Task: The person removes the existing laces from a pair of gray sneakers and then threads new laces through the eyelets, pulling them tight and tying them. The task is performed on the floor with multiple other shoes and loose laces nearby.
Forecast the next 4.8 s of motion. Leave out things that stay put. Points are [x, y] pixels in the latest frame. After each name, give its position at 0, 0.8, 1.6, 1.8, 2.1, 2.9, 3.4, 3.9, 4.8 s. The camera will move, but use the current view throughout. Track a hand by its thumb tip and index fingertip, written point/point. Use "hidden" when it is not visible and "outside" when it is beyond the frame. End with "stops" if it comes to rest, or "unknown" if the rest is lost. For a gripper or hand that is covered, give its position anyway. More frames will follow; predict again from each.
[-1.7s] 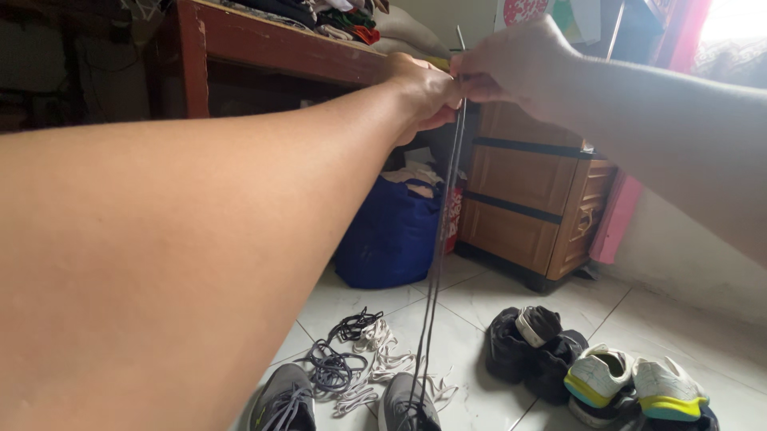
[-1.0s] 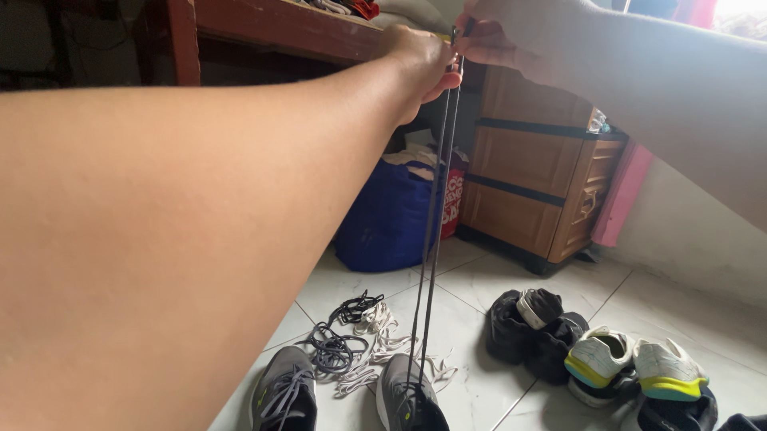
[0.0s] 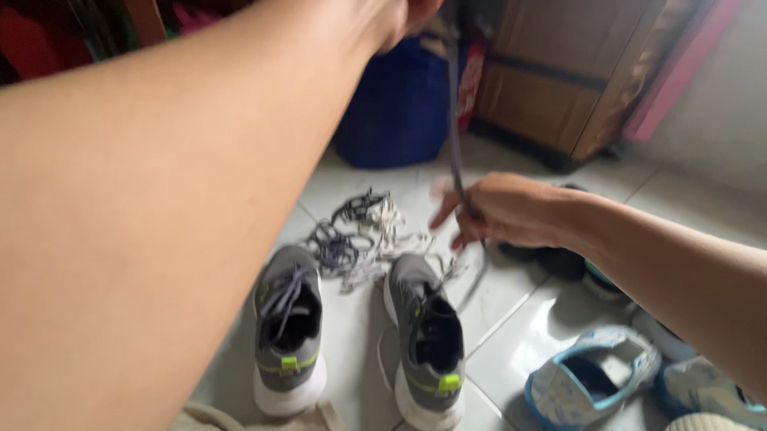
gray sneaker with lime heel tab: [425, 338] [438, 369] [439, 362] [439, 365] [439, 354] [443, 363] [449, 359] [435, 352] [437, 337]
dark gray shoelace: [457, 168] [477, 393] [481, 401] [480, 410] [480, 396] outside outside [410, 329] outside
left hand: [459, 26]/[460, 39] [447, 337]/[419, 344] [451, 329]/[429, 332] [453, 334]/[431, 339] [459, 326]/[436, 330] [443, 324]/[424, 327] [441, 320]/[416, 319] [455, 261]/[447, 271] [432, 326]/[417, 343]
right hand: [440, 186]/[430, 232] [438, 298]/[440, 296] [459, 293]/[462, 293] [459, 304]/[460, 303] [464, 300]/[466, 299] [442, 318]/[447, 311] [449, 317]/[450, 319] [469, 324]/[470, 313] [460, 348]/[452, 299]

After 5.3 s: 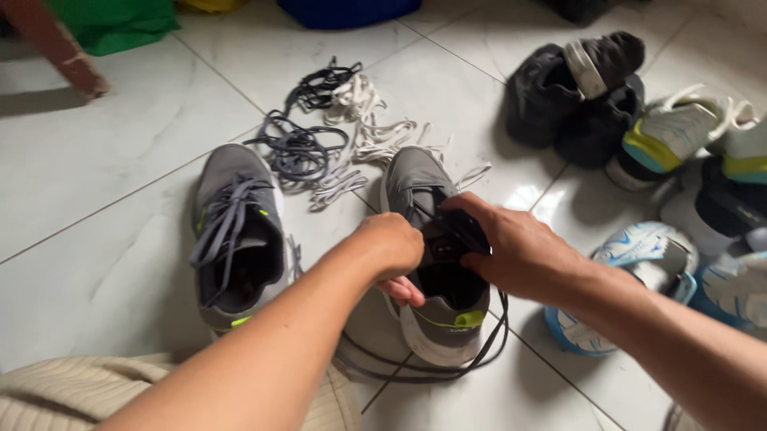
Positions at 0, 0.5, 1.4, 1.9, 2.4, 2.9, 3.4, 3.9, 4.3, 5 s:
gray sneaker with lime heel tab: [436, 256] [406, 267] [376, 299] [376, 299] [376, 299] [376, 299] [389, 276] [390, 283] [392, 288] [403, 288]
dark gray shoelace: [431, 374] [468, 104] [443, 191] [416, 222] [438, 76] [461, 201] [451, 285] [464, 304] [463, 305] [470, 310]
left hand: [407, 255]/[403, 285] [377, 257]/[371, 287] [406, 211]/[396, 204] [399, 219]/[397, 218] [389, 105]/[386, 124] [445, 253]/[439, 252] [385, 214]/[352, 200] [361, 228]/[362, 230] [372, 220]/[364, 227] [364, 212]/[363, 226]
right hand: [460, 259]/[445, 202] [520, 111]/[499, 110] [462, 229]/[467, 217] [449, 248]/[400, 193] [470, 58]/[449, 78] [569, 23]/[549, 24] [384, 181]/[373, 185] [387, 220]/[382, 217] [382, 222]/[382, 219] [392, 221]/[386, 211]

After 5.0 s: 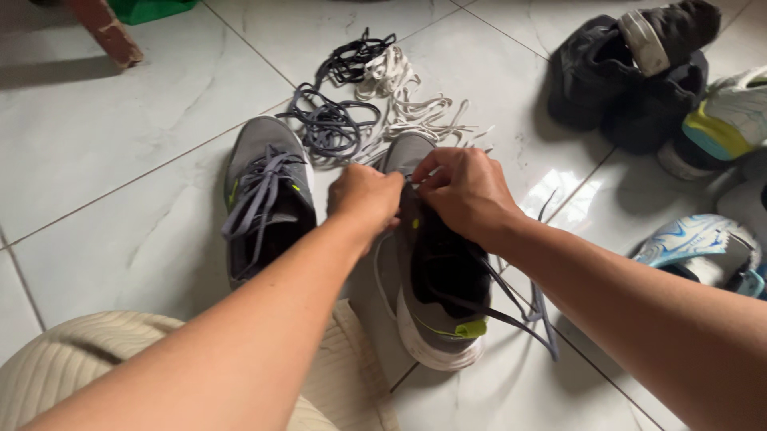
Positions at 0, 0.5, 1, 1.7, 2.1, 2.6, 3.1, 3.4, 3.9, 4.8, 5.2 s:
gray sneaker with lime heel tab: [437, 257] [424, 242] [438, 251] [455, 255] [447, 235] [449, 246] [456, 243] [450, 245] stops
dark gray shoelace: [503, 287] [412, 179] [345, 173] [427, 187] [352, 143] [380, 169] [325, 173] [314, 144] [417, 182] [482, 103] outside
left hand: [397, 179]/[395, 194] [373, 166]/[376, 169] [122, 71]/[117, 77] [379, 176]/[378, 176] [210, 104]/[211, 112] [307, 122]/[313, 96] [416, 176]/[418, 189] [404, 181]/[394, 186] [397, 178]/[387, 193] [441, 190]/[388, 141] [368, 78]/[378, 101]
right hand: [426, 190]/[420, 179] [441, 206]/[443, 170] [463, 212]/[482, 204] [451, 215]/[452, 195] [497, 209]/[501, 198] [474, 214]/[486, 196] [467, 195]/[442, 180] [475, 195]/[440, 175] [437, 207]/[440, 197] [525, 38]/[538, 71] outside

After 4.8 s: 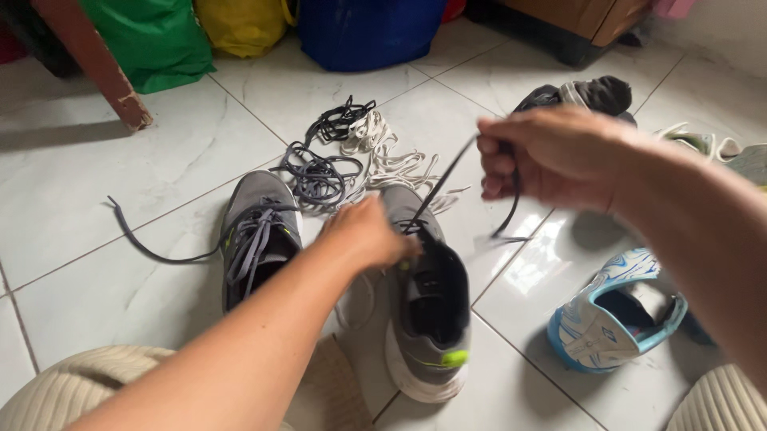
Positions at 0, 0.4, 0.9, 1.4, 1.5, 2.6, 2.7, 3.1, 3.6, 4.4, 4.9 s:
dark gray shoelace: [449, 170] [419, 93] [381, 238] [413, 159] [414, 165] [344, 180] [345, 180] [347, 182] [348, 189] [336, 207] [335, 214]
left hand: [422, 242]/[375, 200] [356, 152]/[365, 169] [422, 169]/[440, 154] [408, 173]/[424, 181] [404, 179]/[416, 181] [417, 245]/[420, 246] [416, 247]/[418, 248] [419, 248]/[414, 238] [417, 246]/[414, 246] [410, 243]/[412, 252] [407, 245]/[412, 250]
right hand: [476, 123]/[487, 148] outside/[617, 22] [433, 141]/[439, 171] [426, 158]/[426, 161] [431, 158]/[429, 159] [445, 238]/[438, 242] [446, 240]/[438, 244] [444, 241]/[432, 242] [441, 242]/[429, 242] [438, 243]/[429, 244] [431, 248]/[429, 243]

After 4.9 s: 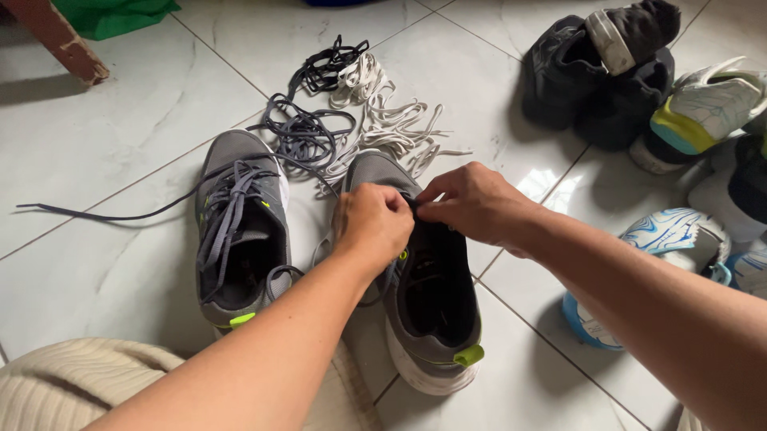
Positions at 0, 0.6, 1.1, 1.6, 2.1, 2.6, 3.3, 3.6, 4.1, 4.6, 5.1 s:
gray sneaker with lime heel tab: [425, 275] [417, 274] [422, 280] [409, 277] [408, 273] [391, 271] [402, 270] [409, 275] [418, 271] [418, 266] [428, 274]
dark gray shoelace: [314, 174] [455, 183] [441, 192] [474, 166] [376, 201] [368, 198] [454, 114] [472, 102] [490, 80] [497, 98] [531, 182]
left hand: [398, 207]/[404, 213] [389, 225]/[360, 160] [411, 242]/[345, 160] [389, 230]/[322, 213] [387, 229]/[352, 216] [356, 237]/[317, 229] [374, 230]/[342, 236] [383, 227]/[353, 231] [405, 237]/[370, 219] [404, 232]/[369, 218] [422, 236]/[392, 223]
right hand: [426, 211]/[423, 205] [524, 162]/[507, 164] [464, 196]/[450, 169] [545, 128]/[543, 126] [407, 185]/[413, 202] [402, 169]/[399, 184] outside [499, 11]/[505, 31] [512, 14]/[510, 32] outside [482, 92]/[470, 89]

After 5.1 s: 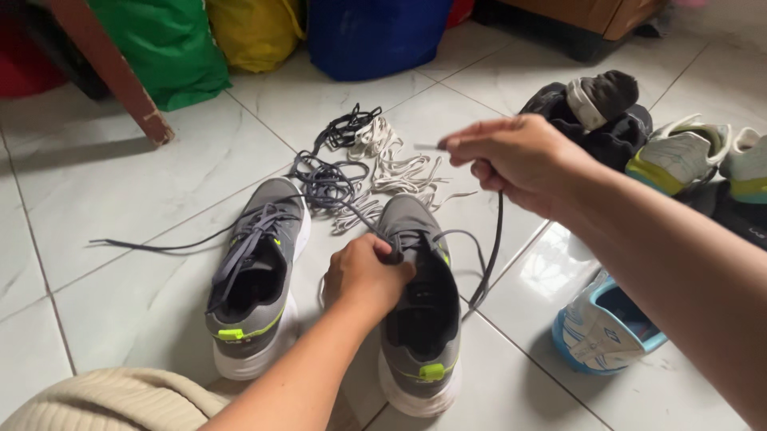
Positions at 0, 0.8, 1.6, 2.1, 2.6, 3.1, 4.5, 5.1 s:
gray sneaker with lime heel tab: [417, 305] [420, 313] [420, 311] [419, 311] [420, 312] [423, 300] [426, 291] [435, 290]
dark gray shoelace: [499, 221] [383, 235] [384, 237] [383, 235] [382, 237] [391, 229] [396, 230] [445, 230]
left hand: [410, 269]/[386, 259] [423, 275]/[383, 246] [420, 272]/[392, 257] [419, 270]/[390, 253] [417, 268]/[394, 256] [423, 260]/[401, 254] [412, 239]/[404, 240] [409, 248]/[401, 252]
right hand: [452, 149]/[444, 147] [399, 233]/[389, 239] [395, 237]/[389, 237] [395, 242]/[389, 223] [394, 245]/[390, 237] [407, 229]/[401, 210] [433, 266]/[430, 250] [504, 221]/[493, 218]

